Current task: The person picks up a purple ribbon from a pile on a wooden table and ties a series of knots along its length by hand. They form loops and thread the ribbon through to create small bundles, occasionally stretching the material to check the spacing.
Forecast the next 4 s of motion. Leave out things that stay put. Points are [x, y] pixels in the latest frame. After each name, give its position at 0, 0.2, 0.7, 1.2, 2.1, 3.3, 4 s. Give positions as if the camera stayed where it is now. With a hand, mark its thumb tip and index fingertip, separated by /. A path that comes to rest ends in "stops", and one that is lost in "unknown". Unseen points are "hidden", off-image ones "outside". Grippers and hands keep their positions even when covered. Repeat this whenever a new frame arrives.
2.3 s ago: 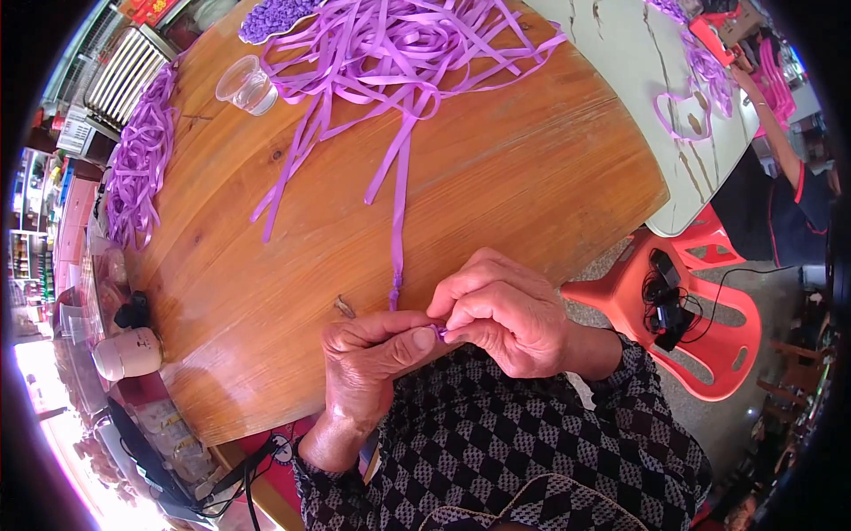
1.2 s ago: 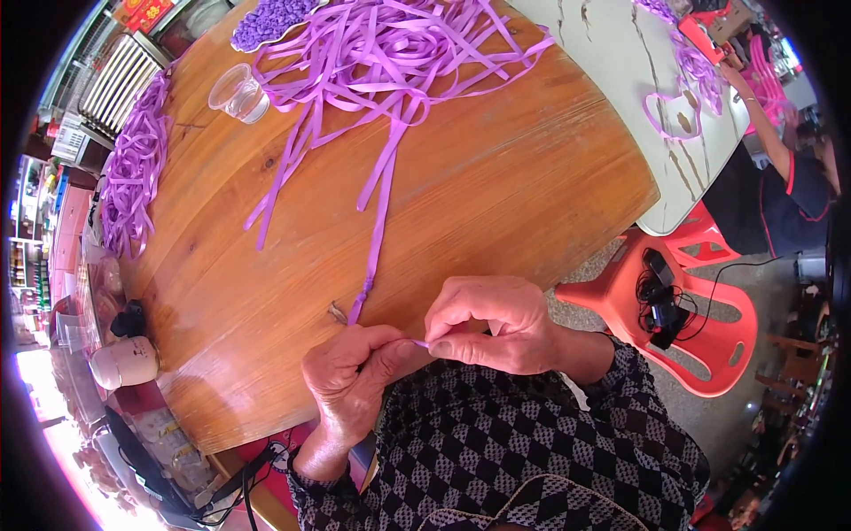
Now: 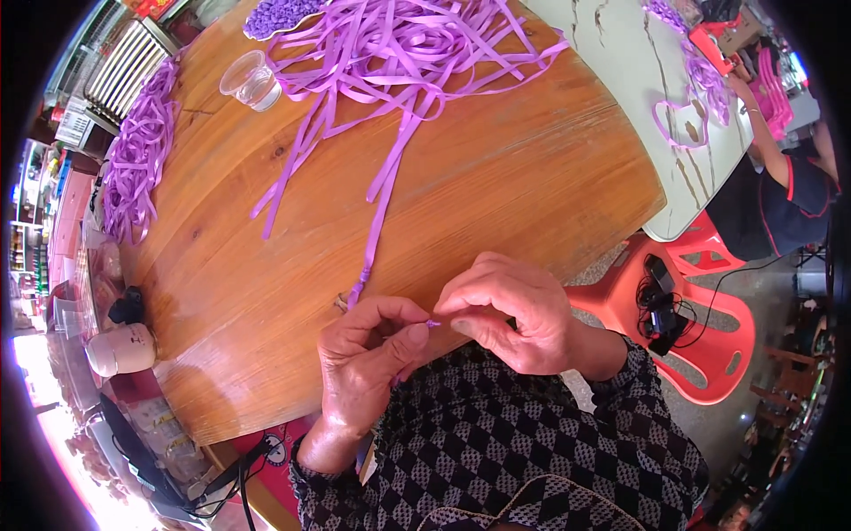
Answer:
purple ribbon with clasp ends: [368, 263] [367, 262] [372, 262] [381, 262] [384, 248] [282, 309] [296, 328]
left hand: [421, 325]/[420, 312] [426, 326]/[422, 317] [433, 322]/[431, 324] [438, 364]/[433, 360] [300, 422]/[323, 409] [359, 312]/[376, 282] [432, 339]/[422, 319]
right hand: [454, 323]/[452, 308] [448, 320]/[445, 308] [455, 317]/[446, 309] [445, 364]/[458, 352] [367, 347]/[364, 314] [450, 311]/[446, 308] [439, 306]/[436, 305]

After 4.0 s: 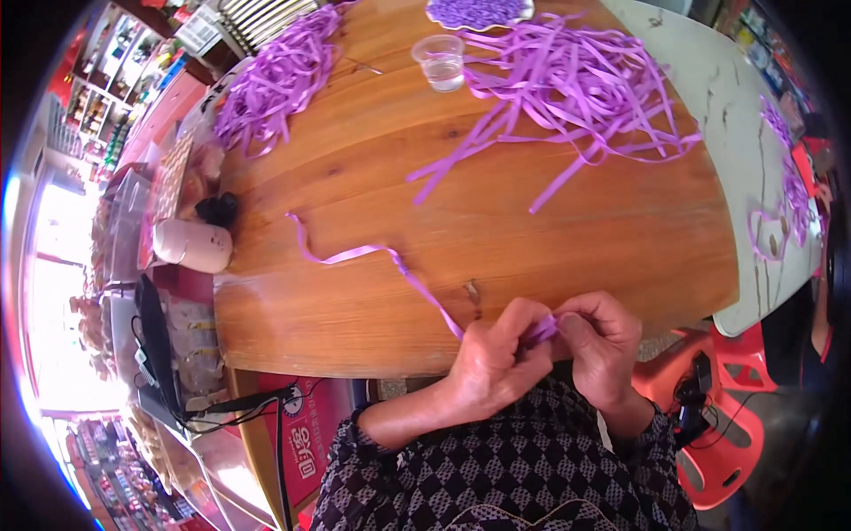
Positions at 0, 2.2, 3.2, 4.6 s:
purple ribbon with clasp ends: [423, 292] [444, 275] [478, 280] [467, 274]
left hand: [541, 344]/[543, 323] [485, 323]/[475, 297] [549, 349]/[549, 332] [549, 350]/[547, 331]
right hand: [559, 318]/[556, 316] [557, 356]/[575, 352] [564, 346]/[585, 339] [546, 349]/[565, 328]

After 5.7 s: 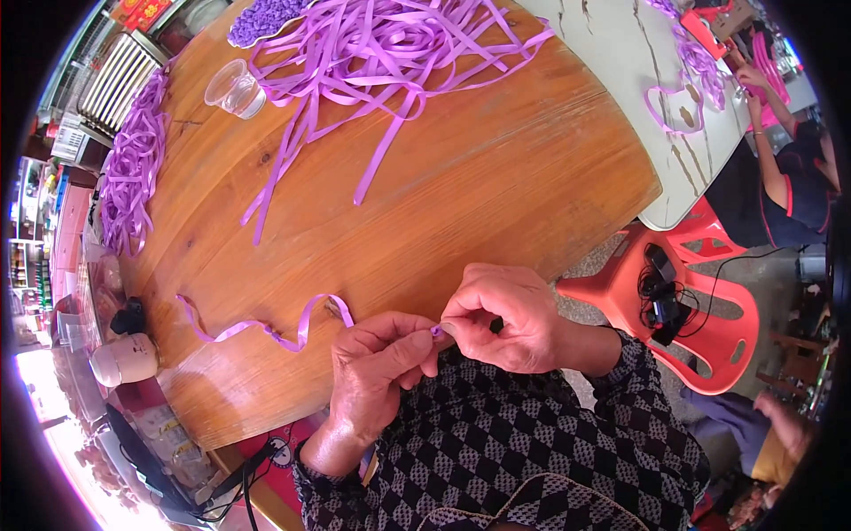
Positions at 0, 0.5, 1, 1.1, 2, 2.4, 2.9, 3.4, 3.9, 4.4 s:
left hand: [425, 328]/[436, 332] [434, 332]/[439, 325] [426, 322]/[429, 321] [426, 320]/[430, 320] [436, 329]/[441, 330] [394, 349]/[393, 345] [408, 340]/[406, 336] [426, 343]/[426, 338] [440, 337]/[438, 331] [448, 337]/[445, 334]
right hand: [451, 325]/[462, 321] [453, 321]/[463, 317] [446, 331]/[444, 307] [446, 328]/[448, 311] [449, 350]/[444, 321] [528, 321]/[550, 302] [464, 324]/[454, 313] [469, 297]/[466, 304] [463, 312]/[459, 307] [468, 317]/[472, 319]

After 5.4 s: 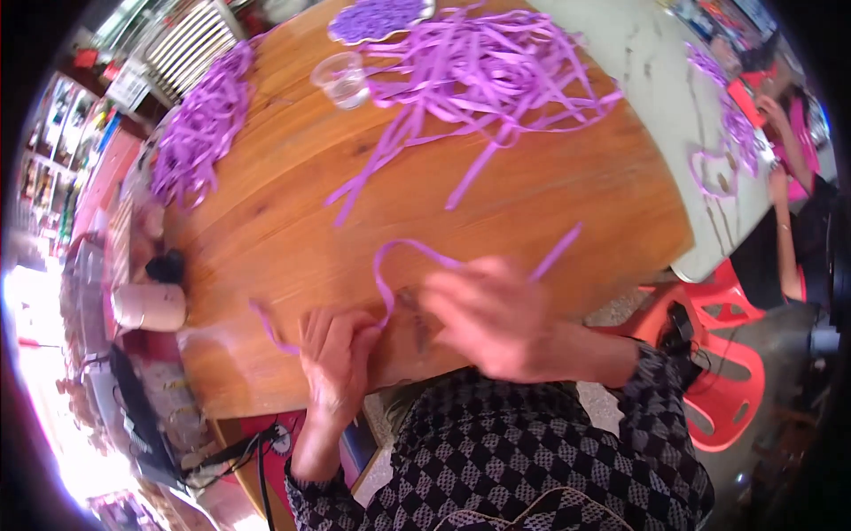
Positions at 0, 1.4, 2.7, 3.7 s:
purple ribbon with clasp ends: [399, 243] [469, 267] [493, 258] [491, 260]
left hand: [366, 336]/[362, 320] [246, 344]/[246, 347] [460, 311]/[459, 298] [473, 328]/[460, 315]
right hand: [455, 332]/[441, 297] [694, 180]/[693, 172] [476, 324]/[462, 277] [487, 328]/[489, 316]

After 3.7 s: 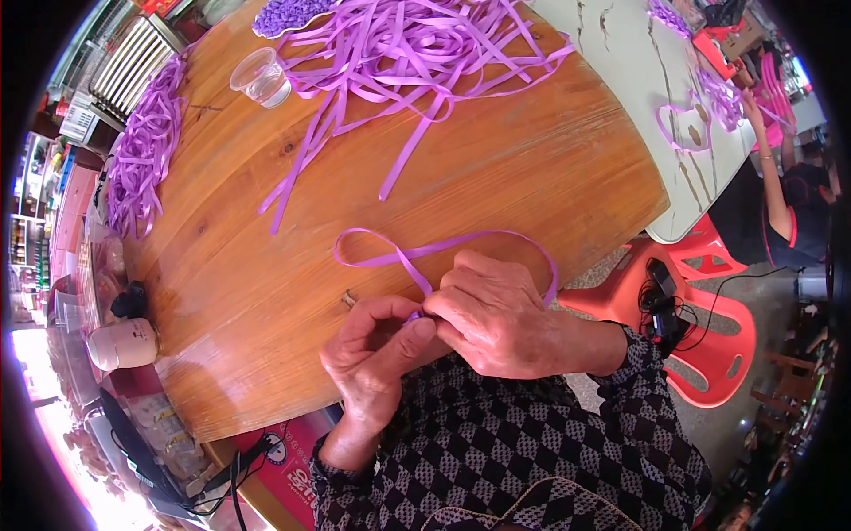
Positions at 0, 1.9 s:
purple ribbon with clasp ends: [439, 247] [480, 262]
right hand: [445, 320]/[442, 310] [460, 326]/[463, 322]

